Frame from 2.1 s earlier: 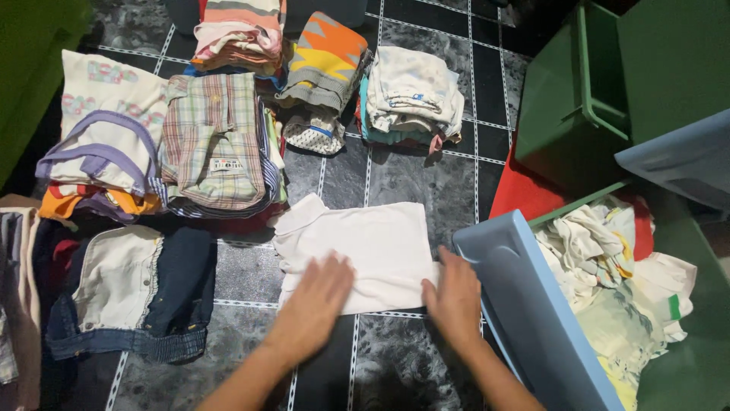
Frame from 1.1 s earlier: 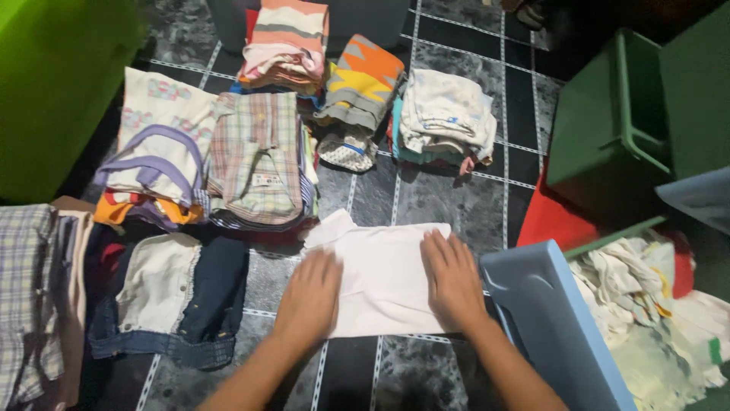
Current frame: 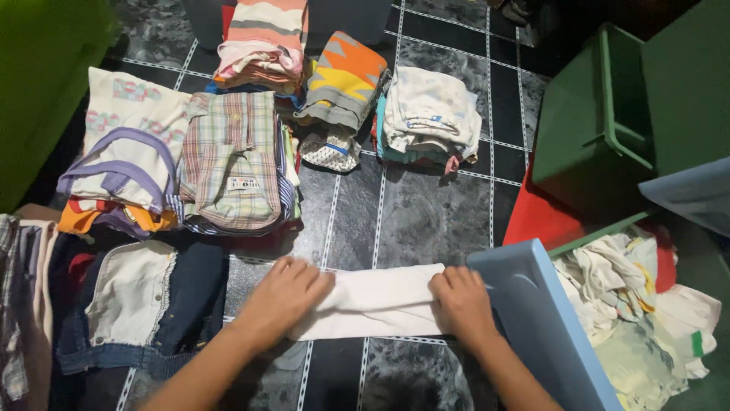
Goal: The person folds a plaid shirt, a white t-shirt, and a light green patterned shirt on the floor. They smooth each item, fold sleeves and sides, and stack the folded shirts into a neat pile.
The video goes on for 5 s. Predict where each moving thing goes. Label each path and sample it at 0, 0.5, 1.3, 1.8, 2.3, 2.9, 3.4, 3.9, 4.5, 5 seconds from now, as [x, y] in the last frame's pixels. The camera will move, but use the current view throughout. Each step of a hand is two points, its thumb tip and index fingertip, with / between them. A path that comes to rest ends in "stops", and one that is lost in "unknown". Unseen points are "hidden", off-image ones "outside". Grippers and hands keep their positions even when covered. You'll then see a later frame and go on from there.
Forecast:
white t-shirt: [371, 303] [369, 301] [370, 302] [379, 300] [336, 295] [357, 262] [391, 221] [361, 122] [350, 78] [273, 45]
left hand: [310, 295]/[327, 273] [305, 304]/[314, 293] [311, 272]/[305, 263] [343, 319]/[342, 287] [304, 295]/[286, 276] [350, 301]/[343, 264] [389, 205]/[385, 192] [339, 126]/[327, 86] [341, 97]/[333, 61] [462, 251]/[477, 219]
right hand: [437, 296]/[438, 289] [429, 299]/[433, 298] [436, 283]/[449, 281] [431, 298]/[447, 288] [353, 296]/[378, 273] [372, 265]/[364, 266] [419, 224]/[398, 215] [378, 128]/[382, 100] [375, 117]/[394, 95] [491, 250]/[498, 230]

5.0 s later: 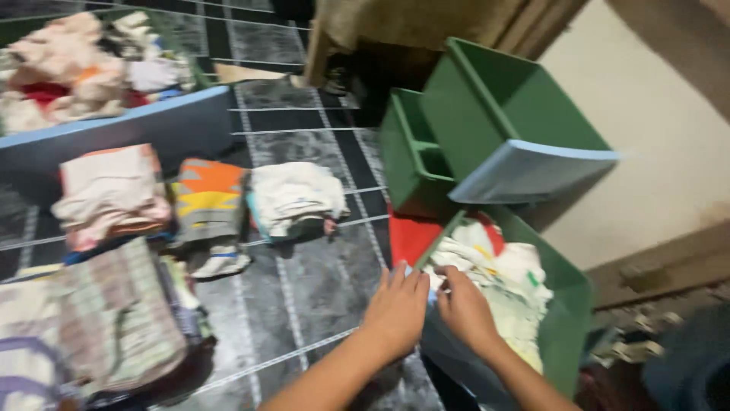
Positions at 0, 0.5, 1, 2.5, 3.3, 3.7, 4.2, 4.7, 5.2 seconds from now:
light green patterned shirt: [510, 314] [510, 314] [542, 339] [415, 324] [384, 304] [398, 357] [388, 394] [382, 316] [387, 379]
left hand: [416, 304]/[420, 272] [457, 336]/[477, 300] [477, 340]/[489, 303] [375, 300]/[408, 272] [350, 373]/[314, 339] [365, 359]/[356, 299] [399, 356]/[412, 324] [291, 301]/[307, 277] [274, 358]/[306, 317]
right hand: [440, 292]/[440, 273] [510, 318]/[511, 310] [564, 353]/[590, 338] outside/[455, 392] [435, 290]/[404, 285] [450, 296]/[412, 288] [425, 347]/[410, 315] [502, 282]/[485, 257] [545, 312]/[515, 276]

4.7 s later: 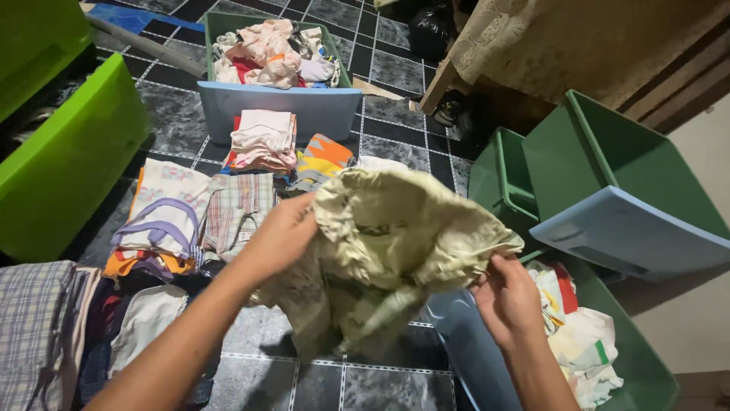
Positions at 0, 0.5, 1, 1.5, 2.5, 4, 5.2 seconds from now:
light green patterned shirt: [388, 257] [380, 292] [346, 348] [352, 348] [354, 348] [359, 346] [363, 345]
left hand: [325, 209]/[340, 202] [310, 221]/[334, 214] [318, 304]/[321, 304] [337, 348]/[336, 339] [350, 336]/[344, 327] [363, 327]/[360, 323] [360, 320]/[367, 319]
right hand: [493, 258]/[483, 238] [522, 280]/[503, 252] [389, 310]/[390, 298] [376, 336]/[380, 333] [369, 330]/[370, 331] [376, 319]/[378, 320] [379, 316]/[383, 312]

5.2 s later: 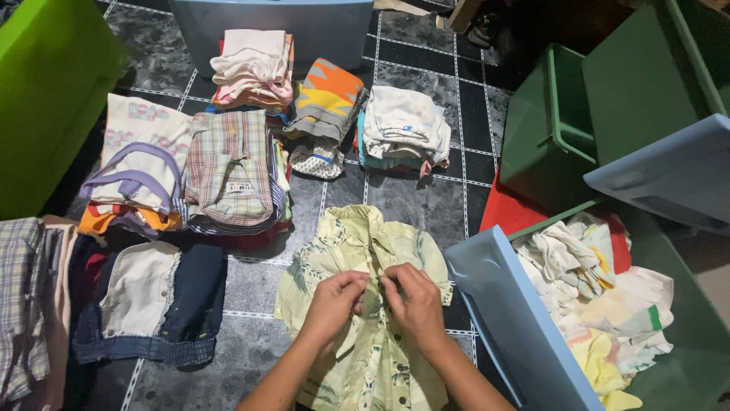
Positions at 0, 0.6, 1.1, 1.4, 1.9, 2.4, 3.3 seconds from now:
light green patterned shirt: [367, 311] [364, 311] [362, 310] [362, 311] [362, 312] [362, 314] [347, 294]
left hand: [364, 282]/[372, 280] [370, 287]/[366, 284] [371, 295]/[366, 291] [373, 298]/[367, 295] [361, 310]/[364, 302] [373, 294]/[372, 294] [348, 336]/[338, 324]
right hand: [385, 280]/[389, 276] [380, 284]/[381, 285] [379, 287]/[379, 289] [381, 289]/[381, 292] [377, 295]/[380, 297] [380, 294]/[384, 300] [376, 338]/[390, 331]

